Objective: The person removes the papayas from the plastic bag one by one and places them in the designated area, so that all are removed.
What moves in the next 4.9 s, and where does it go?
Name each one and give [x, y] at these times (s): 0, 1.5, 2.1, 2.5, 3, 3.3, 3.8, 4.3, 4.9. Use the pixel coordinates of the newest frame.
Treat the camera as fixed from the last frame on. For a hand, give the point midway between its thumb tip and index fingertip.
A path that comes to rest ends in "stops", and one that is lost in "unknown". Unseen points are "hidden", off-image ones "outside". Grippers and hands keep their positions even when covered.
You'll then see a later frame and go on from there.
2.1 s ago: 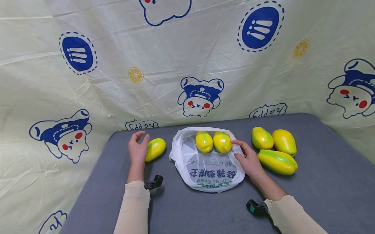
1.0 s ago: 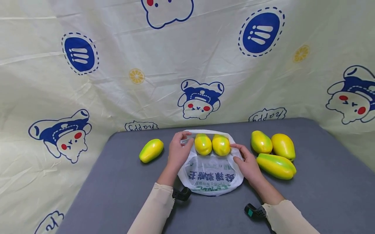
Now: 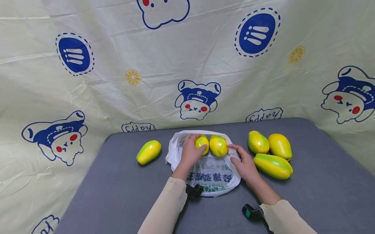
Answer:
yellow-green papaya: [202, 145] [191, 149] [177, 149] [170, 150] [168, 152] [166, 151] [164, 152] [161, 153] [160, 153]
yellow-green papaya: [149, 152] [149, 152] [149, 152] [149, 152] [149, 152] [149, 152] [144, 150] [141, 150] [140, 150]
left hand: [210, 139] [198, 147] [185, 149] [177, 149] [176, 151] [174, 151] [171, 151] [167, 152] [167, 151]

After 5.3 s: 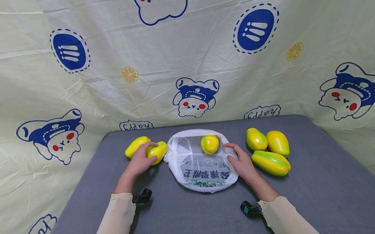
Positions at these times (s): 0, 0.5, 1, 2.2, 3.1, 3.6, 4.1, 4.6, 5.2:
yellow papaya: [210, 144] [210, 144] [210, 144] [210, 144] [214, 144] [214, 144] [212, 147] [207, 153] [184, 152]
left hand: [164, 150] [163, 149] [173, 141] [221, 147] [220, 144] [218, 146] [214, 150] [208, 155] [186, 155]

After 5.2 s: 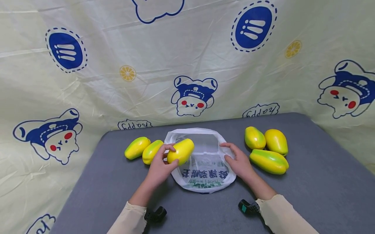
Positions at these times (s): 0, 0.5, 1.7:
yellow-green papaya: [152, 152] [150, 149] [148, 145]
yellow papaya: [180, 152] [166, 152] [156, 156]
yellow-green papaya: [137, 148] [136, 147] [129, 145]
left hand: [184, 154] [170, 156] [161, 159]

